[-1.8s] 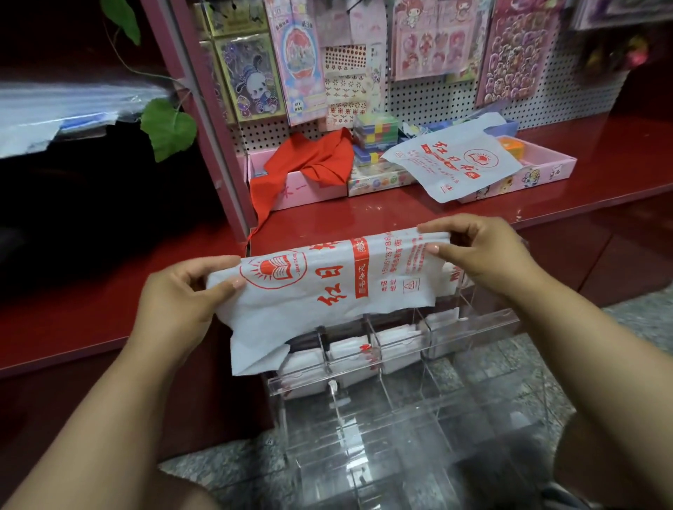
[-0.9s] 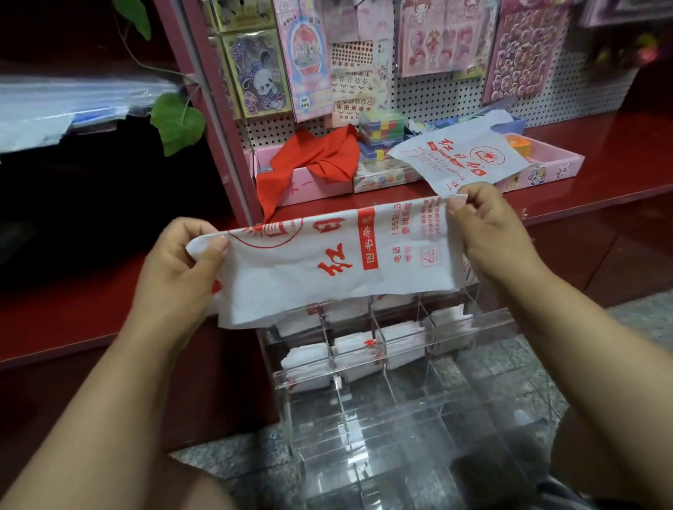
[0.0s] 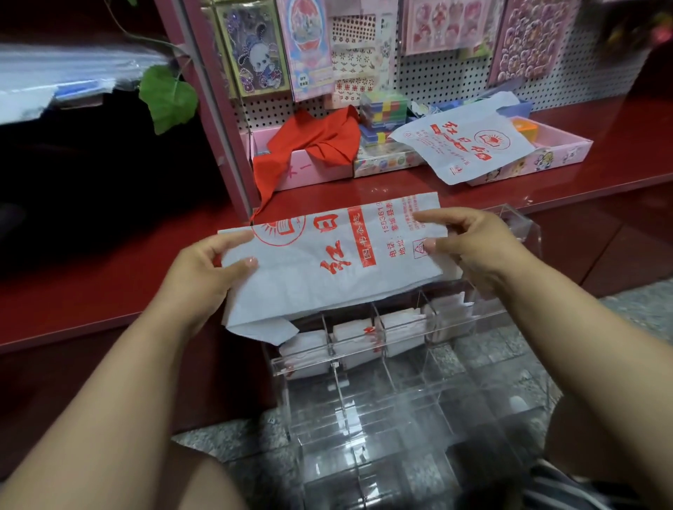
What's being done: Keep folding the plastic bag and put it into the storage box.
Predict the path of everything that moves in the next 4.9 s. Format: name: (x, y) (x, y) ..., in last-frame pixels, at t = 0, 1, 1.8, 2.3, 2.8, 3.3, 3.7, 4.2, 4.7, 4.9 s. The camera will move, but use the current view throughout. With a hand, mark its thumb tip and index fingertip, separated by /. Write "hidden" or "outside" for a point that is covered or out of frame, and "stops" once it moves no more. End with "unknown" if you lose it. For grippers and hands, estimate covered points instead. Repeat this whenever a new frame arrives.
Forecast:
white plastic bag with red print: (336, 258) (326, 264) (326, 260) (302, 273) (319, 254) (354, 279) (348, 297) (355, 290) (300, 237) (323, 255)
left hand: (254, 259)/(258, 236) (249, 278)/(247, 246) (264, 288)/(268, 296) (302, 252)/(307, 262) (312, 249)/(321, 252) (322, 228)/(329, 237) (322, 245)/(332, 222) (347, 268)/(322, 244) (305, 250)/(310, 246) (325, 275)/(331, 267)
right hand: (421, 246)/(415, 217) (409, 262)/(406, 234) (406, 166)/(399, 170) (260, 158)/(270, 144) (329, 265)/(337, 275) (354, 221)/(360, 237) (353, 257)/(359, 258) (355, 238)/(371, 246) (337, 314)/(334, 317) (360, 306)/(332, 302)

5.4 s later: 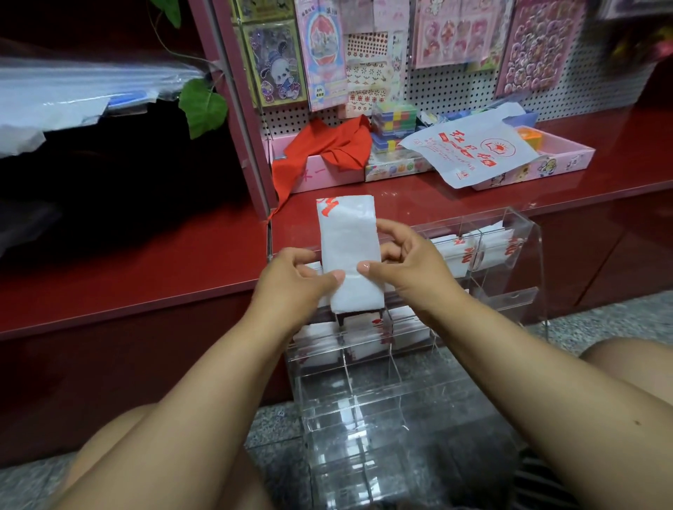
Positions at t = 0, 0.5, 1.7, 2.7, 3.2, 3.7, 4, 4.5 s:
white plastic bag with red print: (351, 252) (343, 241) (348, 245) (457, 254) (503, 273) (500, 297) (495, 294) (495, 294)
white plastic bag with red print: (470, 146) (470, 146) (470, 146) (470, 146) (470, 146) (470, 146) (470, 146) (447, 148)
left hand: (340, 270)/(321, 257) (341, 247)/(342, 259) (347, 249)/(354, 257) (449, 234)/(451, 234) (494, 266)/(494, 269) (495, 277)/(493, 293) (456, 208)/(446, 226) (355, 182)/(360, 193)
right hand: (358, 266)/(363, 225) (359, 264)/(369, 241) (364, 260)/(364, 271) (464, 236)/(465, 233) (533, 269)/(526, 258) (530, 279)/(534, 271) (482, 199)/(489, 196) (407, 197)/(418, 182)

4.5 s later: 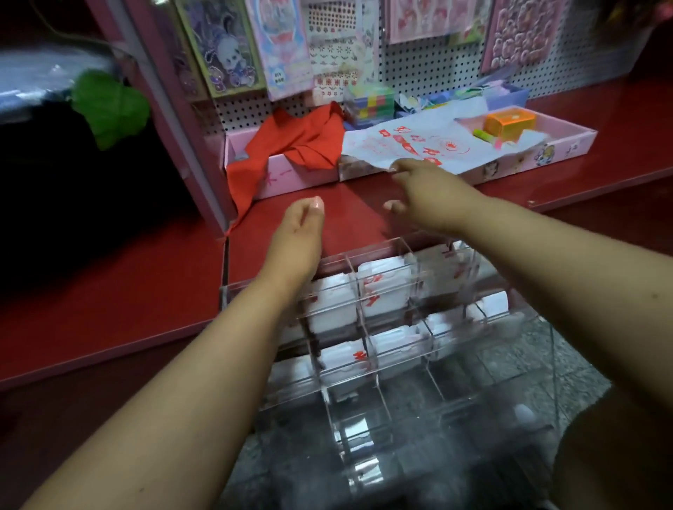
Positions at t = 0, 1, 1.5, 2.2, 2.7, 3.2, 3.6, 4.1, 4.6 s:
white plastic bag with red print: (431, 142) (262, 336) (232, 357) (209, 329) (220, 319) (202, 329) (189, 346) (220, 405) (251, 308)
left hand: (320, 193)/(328, 205) (161, 355)/(164, 324) (101, 375)/(103, 339) (31, 295)/(15, 321) (114, 327)/(91, 289) (84, 377)/(100, 324) (52, 325)/(49, 322) (134, 283)/(125, 263) (254, 306)/(258, 317)
right hand: (386, 203)/(398, 183) (347, 309)/(356, 264) (325, 305)/(313, 259) (329, 225)/(335, 230) (330, 271)/(357, 237) (327, 305)/(315, 264) (319, 322)/(329, 315) (250, 388)/(250, 387) (276, 295)/(278, 309)

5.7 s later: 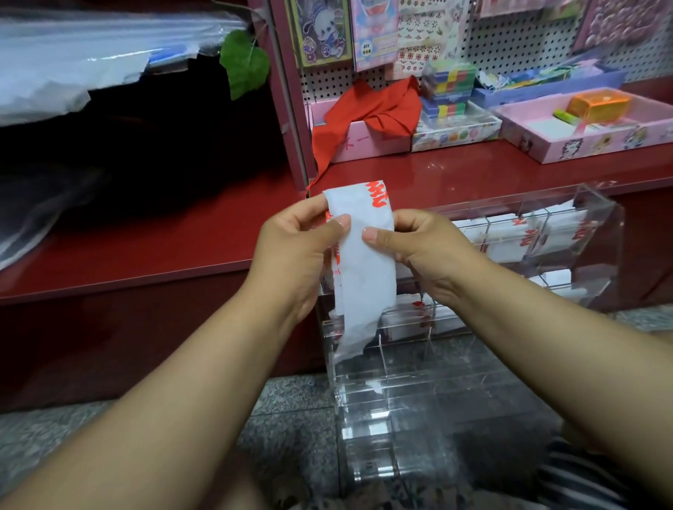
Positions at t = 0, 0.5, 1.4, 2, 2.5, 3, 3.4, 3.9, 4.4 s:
white plastic bag with red print: (363, 258) (375, 249) (358, 240) (349, 221) (375, 228) (407, 246) (490, 238) (571, 253) (559, 283)
left hand: (346, 224)/(349, 199) (378, 248)/(375, 250) (357, 265)/(350, 263) (348, 232)/(349, 243) (379, 225)/(364, 256) (396, 227)/(395, 235) (473, 220)/(474, 225) (563, 241)/(556, 252) (551, 266)/(548, 274)
right hand: (361, 234)/(365, 231) (369, 218)/(400, 205) (356, 255)/(345, 244) (362, 238)/(371, 227) (393, 215)/(403, 215) (411, 221)/(416, 234) (502, 219)/(509, 220) (591, 241)/(594, 230) (578, 265)/(577, 261)

